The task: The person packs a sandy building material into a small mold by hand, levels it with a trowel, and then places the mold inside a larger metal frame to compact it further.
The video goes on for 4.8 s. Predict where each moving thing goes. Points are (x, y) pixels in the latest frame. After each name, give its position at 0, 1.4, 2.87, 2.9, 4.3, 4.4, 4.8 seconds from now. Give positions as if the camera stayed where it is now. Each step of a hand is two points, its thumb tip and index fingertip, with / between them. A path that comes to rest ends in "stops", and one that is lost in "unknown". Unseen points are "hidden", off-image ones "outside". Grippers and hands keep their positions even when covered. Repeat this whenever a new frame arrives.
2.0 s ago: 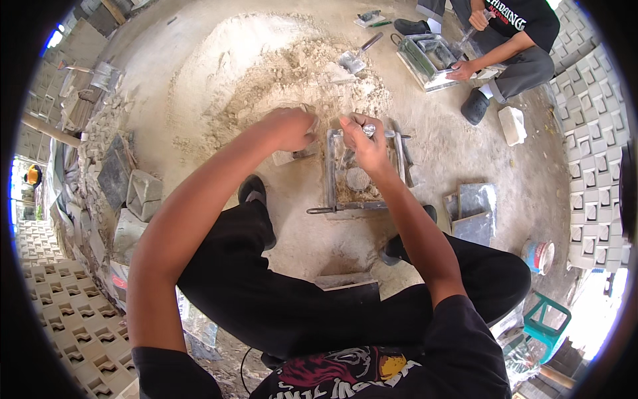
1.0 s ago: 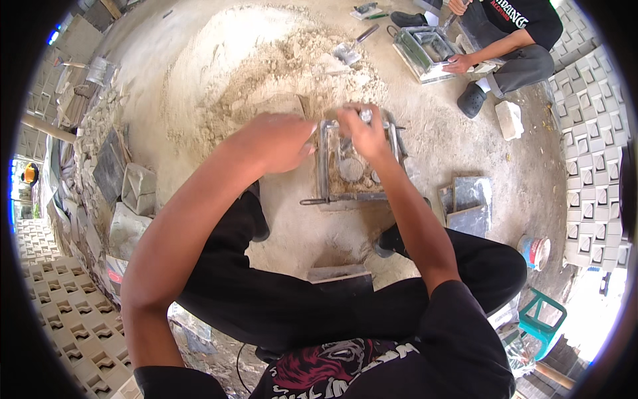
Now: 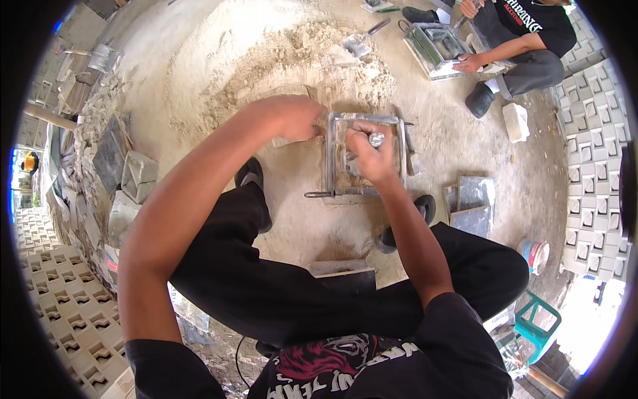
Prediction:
metal tamping rod: (373, 142) (368, 107) (366, 94) (364, 98) (374, 159) (377, 149) (370, 157)
left hand: (320, 134)/(316, 123) (310, 134)/(305, 123) (313, 132)/(306, 122) (310, 132)/(304, 123) (333, 150)/(326, 141) (333, 148)/(325, 140) (321, 147)/(315, 141)
right hand: (348, 135)/(356, 147) (348, 102)/(350, 114) (347, 80)/(346, 89) (344, 84)/(343, 93) (353, 151)/(362, 162) (356, 147)/(363, 158) (347, 150)/(354, 162)

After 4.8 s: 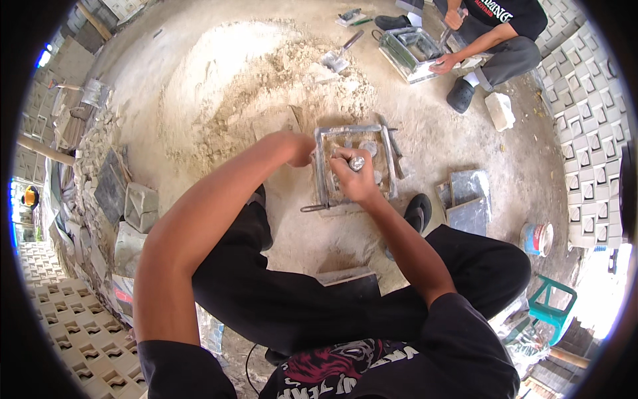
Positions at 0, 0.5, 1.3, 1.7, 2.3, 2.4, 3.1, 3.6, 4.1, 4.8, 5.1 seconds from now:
metal tamping rod: (354, 164) (355, 161) (362, 158) (361, 171) (357, 166) (349, 176) (358, 171) (354, 173) (366, 173) (356, 166) (371, 162)
left hand: (309, 162)/(303, 156) (309, 169)/(301, 163) (308, 171)/(299, 164) (309, 169)/(298, 165) (306, 166)/(299, 161) (308, 166)/(302, 161) (307, 172)/(299, 166) (314, 170)/(309, 162) (318, 154)/(310, 155) (319, 180)/(324, 189) (317, 182)/(321, 189)
right hand: (332, 161)/(340, 170) (337, 160)/(342, 171) (340, 158)/(346, 169) (337, 172)/(344, 178) (331, 172)/(335, 166) (330, 179)/(333, 171) (338, 181)/(339, 173) (336, 179)/(335, 175) (344, 162)/(346, 176) (340, 163)/(339, 170) (350, 156)/(351, 160)

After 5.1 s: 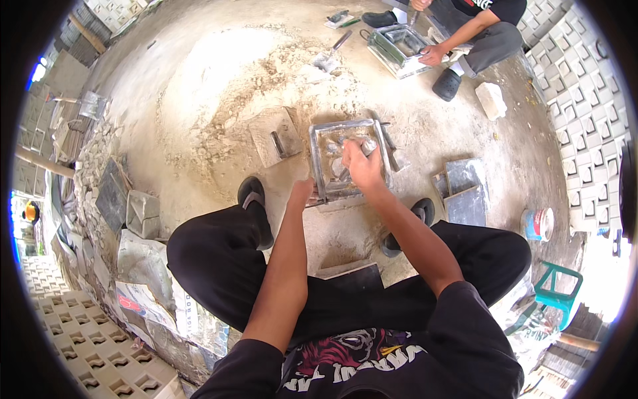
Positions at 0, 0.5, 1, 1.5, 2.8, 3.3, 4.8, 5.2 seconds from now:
metal tamping rod: (363, 152) (351, 162) (357, 160) (355, 164) (367, 155) (361, 140) (397, 161) (409, 167)
left hand: (313, 179)/(317, 186) (313, 177)/(316, 187) (315, 178)/(317, 188) (316, 180)/(318, 188) (317, 177)/(315, 184) (316, 171)/(311, 173) (340, 154)/(333, 147) (352, 144)/(346, 134)
right hand: (342, 148)/(343, 151) (339, 151)/(338, 156) (337, 157)/(341, 160) (333, 162)/(336, 162) (350, 147)/(351, 151) (345, 135)/(352, 134) (379, 155)/(385, 167) (388, 155)/(394, 168)

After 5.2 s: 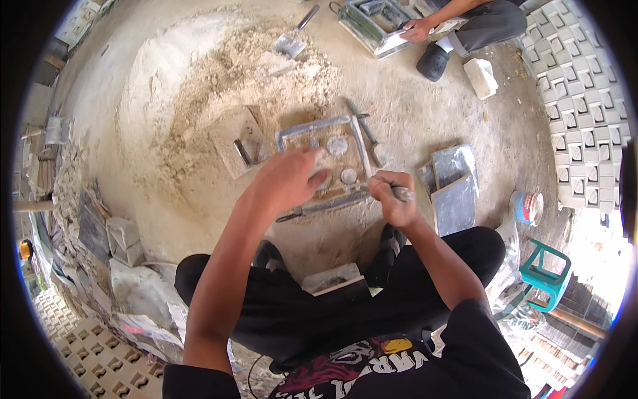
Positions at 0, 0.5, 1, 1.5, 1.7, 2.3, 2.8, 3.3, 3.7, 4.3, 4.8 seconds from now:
metal tamping rod: (395, 191) (394, 196) (387, 191) (392, 197) (401, 197) (406, 196) (402, 192) (401, 184) (404, 191) (381, 199) (374, 202)
left hand: (324, 170)/(317, 154) (326, 183)/(319, 165) (328, 175)/(318, 159) (326, 175)/(314, 158) (325, 181)/(313, 164) (327, 194)/(315, 174) (326, 193)/(316, 174) (323, 193)/(310, 174) (320, 193)/(308, 171) (314, 193)/(302, 172) (310, 193)/(297, 175)
right hand: (370, 178)/(377, 191) (373, 187)/(380, 200) (371, 182)/(374, 193) (379, 183)/(384, 199) (382, 181)/(387, 200) (394, 175)/(397, 200) (389, 176)/(392, 195) (391, 166)/(396, 188) (391, 172)/(395, 193) (369, 181)/(373, 200) (353, 185)/(362, 201)

